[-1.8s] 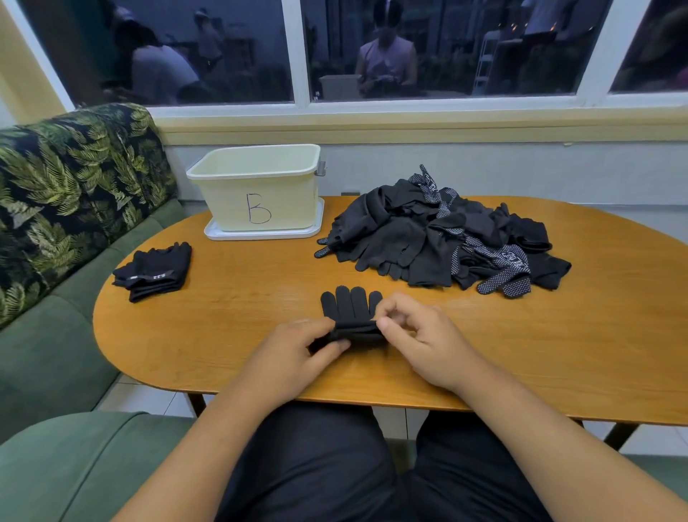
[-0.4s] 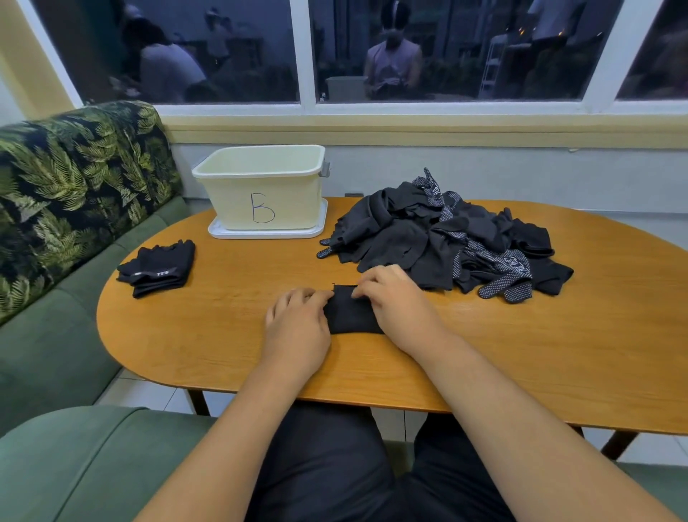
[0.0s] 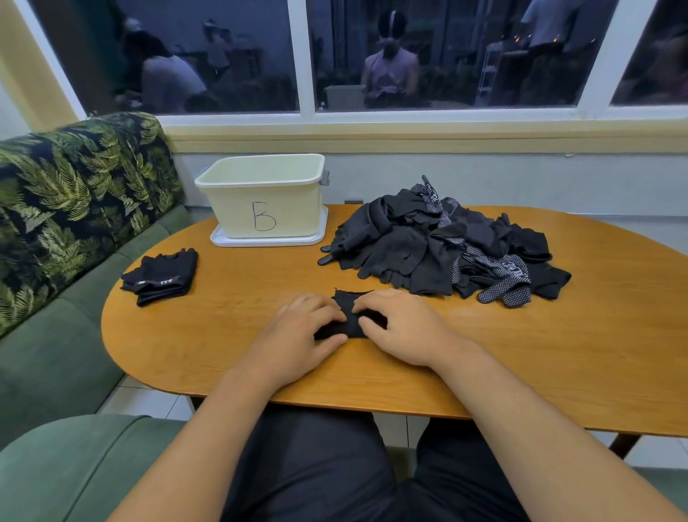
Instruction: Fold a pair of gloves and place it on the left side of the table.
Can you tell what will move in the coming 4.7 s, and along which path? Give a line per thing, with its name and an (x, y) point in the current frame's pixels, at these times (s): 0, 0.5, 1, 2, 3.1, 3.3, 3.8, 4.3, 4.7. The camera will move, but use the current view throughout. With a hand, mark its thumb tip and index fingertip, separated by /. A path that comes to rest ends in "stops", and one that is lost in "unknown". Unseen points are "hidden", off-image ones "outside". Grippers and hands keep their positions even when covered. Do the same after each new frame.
pair of black knit gloves: (350, 314) (348, 303) (305, 303) (264, 312) (255, 263) stops
black fingerless glove: (363, 226) (363, 226) (363, 226) (363, 226) (363, 226) (363, 226) (376, 217) (371, 229) (377, 243)
left hand: (344, 333)/(346, 317) (310, 271)/(320, 274) (266, 279)/(286, 281) (197, 298)/(192, 286) (253, 292)/(248, 271) (312, 276)/(307, 260) (365, 239)/(362, 227) (350, 241)/(354, 233) (360, 262)/(369, 255)
right hand: (360, 317)/(352, 309) (354, 284)/(346, 277) (315, 284)/(305, 280) (237, 339)/(235, 307) (273, 282)/(272, 270) (348, 277)/(345, 270) (413, 278)/(405, 268) (417, 273)/(410, 253) (407, 234)/(402, 201)

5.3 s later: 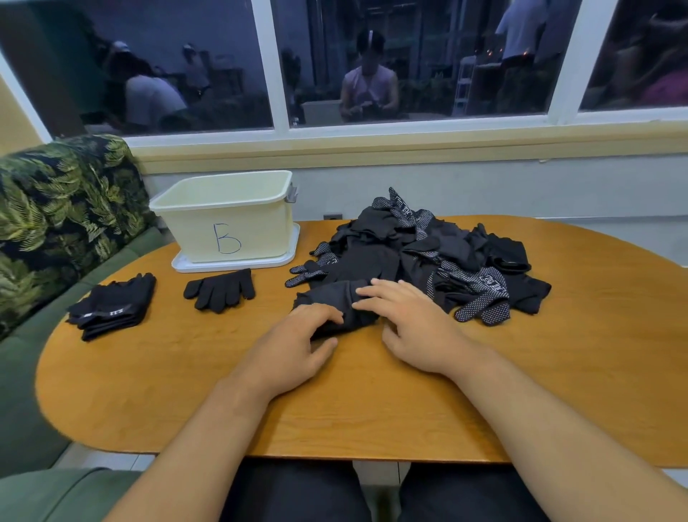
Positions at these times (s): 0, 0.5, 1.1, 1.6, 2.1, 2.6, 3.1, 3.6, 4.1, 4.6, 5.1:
black fingerless glove: (335, 302) (336, 309) (327, 341) (330, 348) (326, 349) (345, 350) (329, 352) stops
black fingerless glove: (506, 253) (506, 253) (506, 253) (506, 253) (506, 253) (506, 253) (506, 253) (498, 254) (526, 218) (419, 226) (348, 285)
left hand: (336, 338)/(345, 319) (331, 334)/(334, 344) (312, 312)/(313, 331) (305, 326)/(296, 319) (291, 321)/(280, 306) (357, 319)/(353, 297) (370, 341)/(358, 305) (375, 344)/(358, 305) (378, 344)/(358, 304) (328, 309)/(335, 294) (319, 270)/(318, 236)
right hand: (389, 323)/(357, 305) (380, 323)/(356, 313) (350, 364)/(343, 358) (358, 350)/(340, 349) (341, 368)/(330, 336) (420, 309)/(402, 302) (416, 305)/(404, 295) (501, 270)/(497, 257) (551, 188)/(549, 198) (413, 175)/(408, 197) (322, 254)/(324, 246)

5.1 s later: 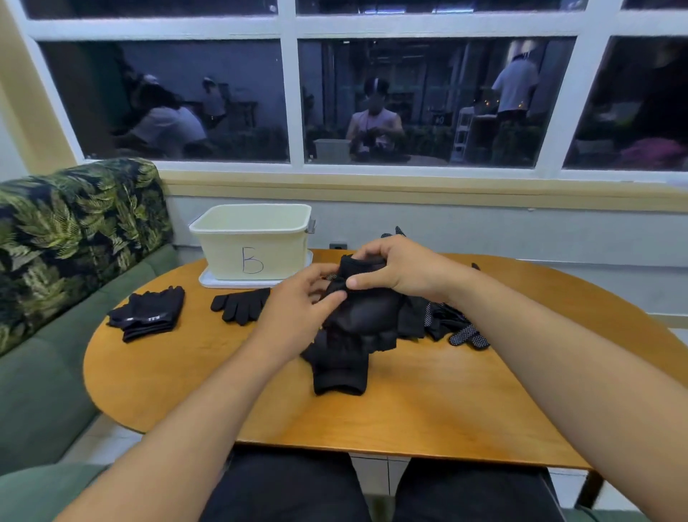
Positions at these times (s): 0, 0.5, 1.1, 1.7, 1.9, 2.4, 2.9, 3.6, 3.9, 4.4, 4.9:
black fingerless glove: (340, 366) (340, 366) (340, 366) (340, 366) (340, 366) (340, 366) (347, 394) (361, 382) (361, 381) (282, 360) (159, 310)
black fingerless glove: (364, 306) (342, 292) (334, 336) (334, 349) (333, 348) (341, 351) (349, 347) (362, 335) (361, 330) (279, 314) (153, 276)
left hand: (343, 292)/(344, 265) (306, 294)/(315, 281) (304, 339)/(315, 334) (297, 356)/(304, 347) (290, 354)/(300, 349) (336, 329)/(310, 342) (334, 321)/(329, 326) (351, 332)/(339, 318) (344, 338)/(327, 297) (257, 324)/(249, 295) (138, 284)/(124, 259)
right hand: (347, 279)/(347, 273) (339, 272)/(336, 265) (344, 335)/(338, 325) (345, 376)/(339, 370) (337, 377)/(338, 373) (342, 374)/(338, 377) (361, 349)/(370, 324) (363, 354)/(372, 302) (360, 352)/(373, 298) (283, 333)/(288, 276) (167, 285)/(174, 251)

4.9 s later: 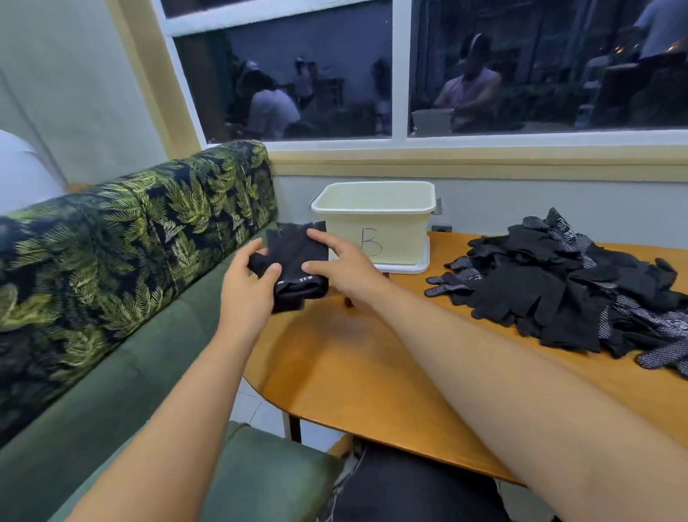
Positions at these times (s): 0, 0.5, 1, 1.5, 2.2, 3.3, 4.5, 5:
black fingerless glove: (298, 292) (274, 284) (276, 297) (284, 286) stops
black fingerless glove: (294, 257) (272, 264) (274, 277) (281, 274) stops
black glove with white grip dots: hidden hidden hidden hidden hidden hidden (560, 311) (517, 350)
black glove with white grip dots: hidden hidden hidden hidden hidden hidden (579, 339) (595, 346)
bunch of black gloves: hidden hidden hidden hidden (544, 246) (539, 252) (521, 238) (521, 238)
left hand: (279, 264)/(266, 239) (260, 266)/(248, 250) (262, 283)/(257, 267) (287, 253)/(289, 247) (517, 279)/(516, 270) (534, 221)/(527, 242) (494, 293)/(499, 285) (462, 343)/(462, 350)
right hand: (304, 267)/(308, 231) (278, 276)/(285, 251) (277, 285)/(287, 261) (314, 262)/(317, 242) (558, 297)/(553, 273) (593, 321)/(579, 301) (611, 344)/(607, 334) (670, 336)/(651, 331)

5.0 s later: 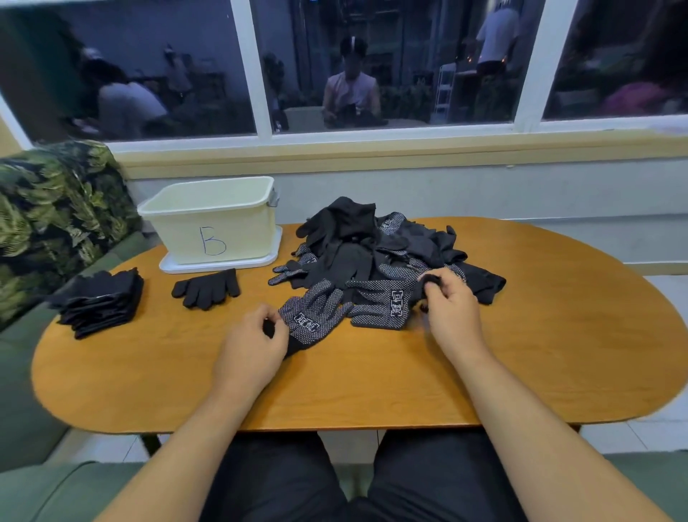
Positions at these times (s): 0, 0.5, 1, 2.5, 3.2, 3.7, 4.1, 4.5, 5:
black glove with white grip dots: (310, 317) (330, 345) (341, 352) (304, 431) stops
black glove with white grip dots: (385, 301) (396, 295) (401, 294) (333, 274) (324, 324) (325, 337) (325, 339) stops
left hand: (282, 321)/(282, 328) (303, 318)/(303, 344) (366, 364)/(362, 325) (306, 230)/(309, 251) (286, 346)/(285, 329) (308, 374)/(291, 328) (309, 376)/(291, 325) (306, 377)/(295, 336) (301, 374)/(307, 355)
right hand: (429, 284)/(417, 282) (428, 289)/(443, 260) (428, 283)/(439, 258) (335, 216)/(332, 219) (343, 312)/(336, 308) (338, 344)/(318, 337) (338, 361)/(315, 362) (344, 368)/(318, 365) (341, 349)/(323, 354)

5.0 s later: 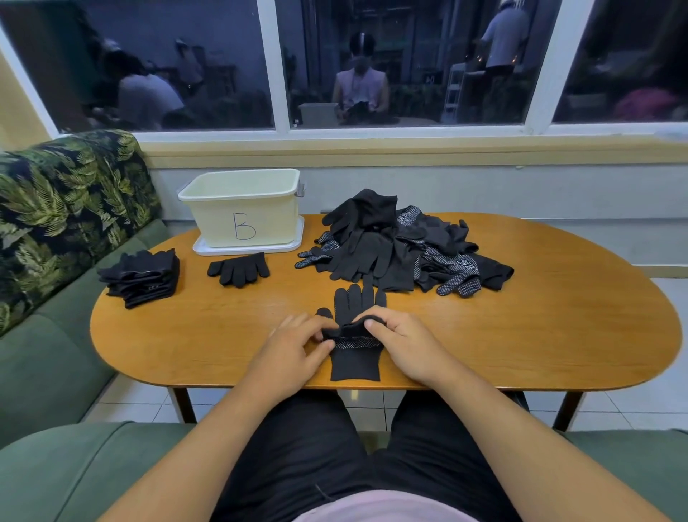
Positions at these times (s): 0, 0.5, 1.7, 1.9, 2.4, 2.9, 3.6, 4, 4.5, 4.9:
black glove with white grip dots: (354, 316) (353, 324) (355, 324) (356, 327) (358, 328) (357, 329) (355, 331) (353, 324) (357, 320) (359, 321)
left hand: (332, 342)/(337, 326) (328, 350)/(330, 340) (355, 342)/(341, 330) (361, 349)/(341, 328) (361, 349)/(340, 328) (362, 350)/(340, 327) (345, 324)/(343, 297) (340, 312)/(340, 290) (349, 348)/(353, 337) (350, 347)/(363, 333)
right hand: (369, 320)/(353, 325) (367, 352)/(351, 340) (357, 341)/(353, 326) (375, 293)/(368, 286) (348, 281)/(359, 288) (343, 283)/(353, 287) (353, 328)/(358, 296) (351, 320)/(357, 288) (361, 352)/(356, 341) (364, 355)/(374, 355)

